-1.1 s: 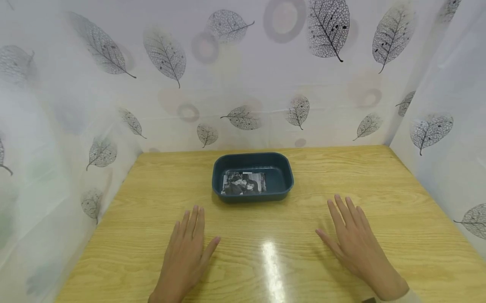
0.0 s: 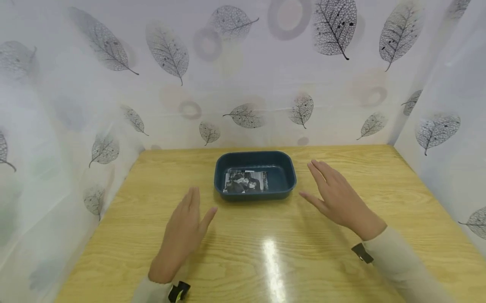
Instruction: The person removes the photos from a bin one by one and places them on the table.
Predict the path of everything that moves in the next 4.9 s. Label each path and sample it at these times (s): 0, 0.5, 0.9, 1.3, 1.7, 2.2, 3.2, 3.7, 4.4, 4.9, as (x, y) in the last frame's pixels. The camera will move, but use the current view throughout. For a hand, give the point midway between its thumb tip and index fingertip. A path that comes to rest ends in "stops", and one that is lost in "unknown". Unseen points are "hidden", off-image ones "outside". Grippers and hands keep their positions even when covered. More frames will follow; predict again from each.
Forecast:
black-and-white photo: (246, 182) (246, 182) (246, 182) (246, 182) (245, 181) (244, 180) (245, 180) (245, 180) (250, 172) (285, 157)
left hand: (205, 199) (212, 182) (215, 179) (217, 181) (220, 183) stops
right hand: (305, 179) (273, 164) (258, 170) (254, 181) (253, 181) (255, 177) (257, 176) (259, 176) (264, 158) (299, 142)

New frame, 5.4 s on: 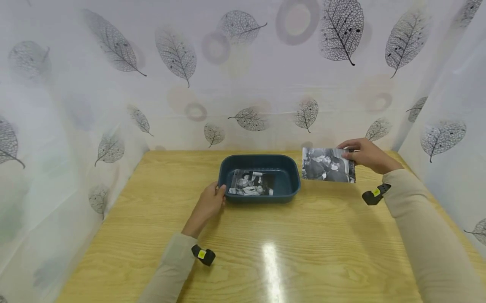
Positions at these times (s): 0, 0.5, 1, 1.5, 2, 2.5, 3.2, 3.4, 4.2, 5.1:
black-and-white photo: (328, 165) (329, 183) (322, 185) stops
right hand: (339, 151) (338, 169) (333, 175) (332, 177) (333, 177) (328, 155) (275, 159) (268, 169) (265, 181) (266, 176)

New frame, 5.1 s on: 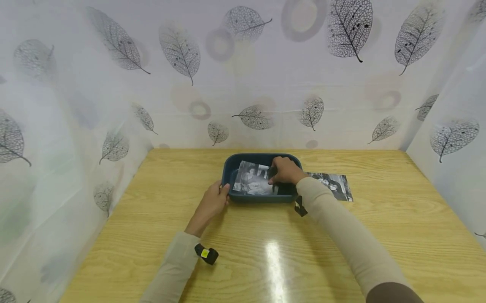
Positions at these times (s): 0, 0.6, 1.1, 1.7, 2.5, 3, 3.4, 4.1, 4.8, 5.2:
black-and-white photo: (256, 178) (257, 179) (263, 171) (323, 164) (381, 187) (379, 192) (377, 195) (376, 195) (379, 192) (379, 192)
right hand: (270, 175) (271, 173) (279, 158) (336, 147) (393, 170) unknown

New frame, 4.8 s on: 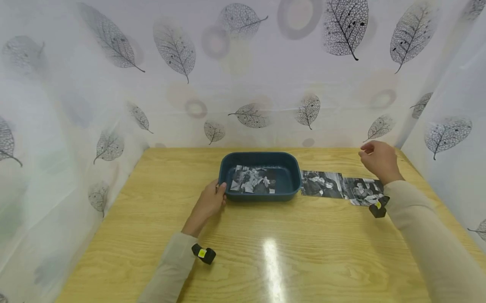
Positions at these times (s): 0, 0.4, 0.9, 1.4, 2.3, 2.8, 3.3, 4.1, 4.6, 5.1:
black-and-white photo: (254, 180) (254, 180) (254, 180) (253, 179) (254, 178) (255, 175) (257, 166) (303, 165) (332, 188) (338, 210)
right hand: (362, 151) (314, 142) (276, 161) (268, 178) (270, 173) (271, 164) (274, 154) (322, 152) (350, 173) (353, 196)

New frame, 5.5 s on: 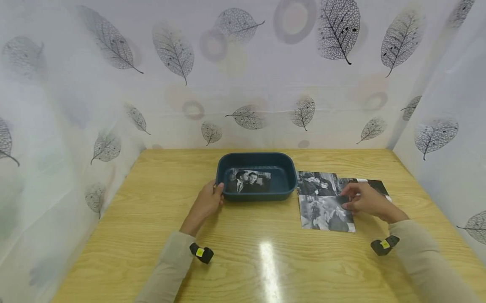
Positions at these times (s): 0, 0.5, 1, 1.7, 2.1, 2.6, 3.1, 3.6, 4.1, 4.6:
black-and-white photo: (249, 182) (249, 182) (249, 182) (249, 182) (249, 182) (249, 182) (246, 180) (248, 179) (254, 174) (283, 165)
right hand: (341, 203) (341, 205) (341, 206) (331, 175) (284, 163) (261, 178) (261, 180) (264, 173) (271, 163) (298, 153)

